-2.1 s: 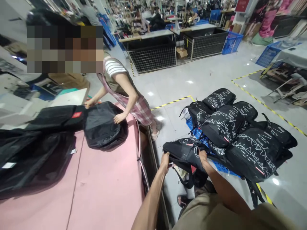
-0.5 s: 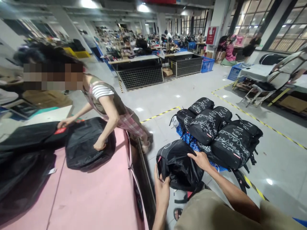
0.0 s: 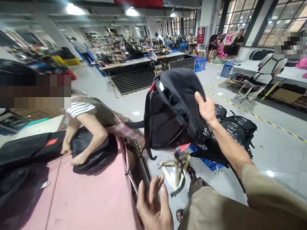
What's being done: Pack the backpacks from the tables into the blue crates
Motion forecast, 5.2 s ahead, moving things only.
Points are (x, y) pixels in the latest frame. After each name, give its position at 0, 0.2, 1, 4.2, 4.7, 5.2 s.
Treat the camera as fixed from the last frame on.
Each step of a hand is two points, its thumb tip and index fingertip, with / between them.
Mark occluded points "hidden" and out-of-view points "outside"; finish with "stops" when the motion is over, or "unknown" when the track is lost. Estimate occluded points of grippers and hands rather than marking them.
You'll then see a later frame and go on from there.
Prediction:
black backpack with white scribble print: (175, 110) (186, 79) (183, 110) stops
black backpack with white scribble print: (203, 124) (203, 124) (203, 124) (202, 118) stops
left hand: (165, 187)/(140, 183) (168, 167)/(155, 164) (173, 146)/(173, 145) unknown
right hand: (195, 93)/(198, 105) (204, 71)/(201, 81) (177, 115)/(178, 114) (188, 131)/(184, 124) (189, 124)/(186, 120) (194, 125)/(196, 121)

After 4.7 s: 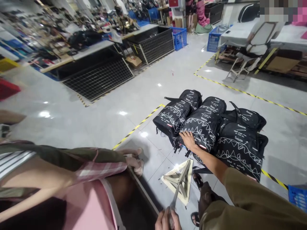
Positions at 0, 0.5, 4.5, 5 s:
right hand: (185, 139)/(179, 133) (192, 141)/(193, 133) outside outside/(188, 225)

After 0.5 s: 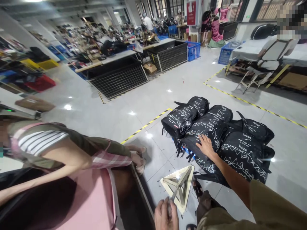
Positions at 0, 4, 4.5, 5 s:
black backpack with white scribble print: hidden outside outside (171, 192)
black backpack with white scribble print: (204, 132) (210, 134) stops
right hand: (196, 143)/(198, 136) outside (192, 228)/(185, 217) (162, 186)/(167, 180)

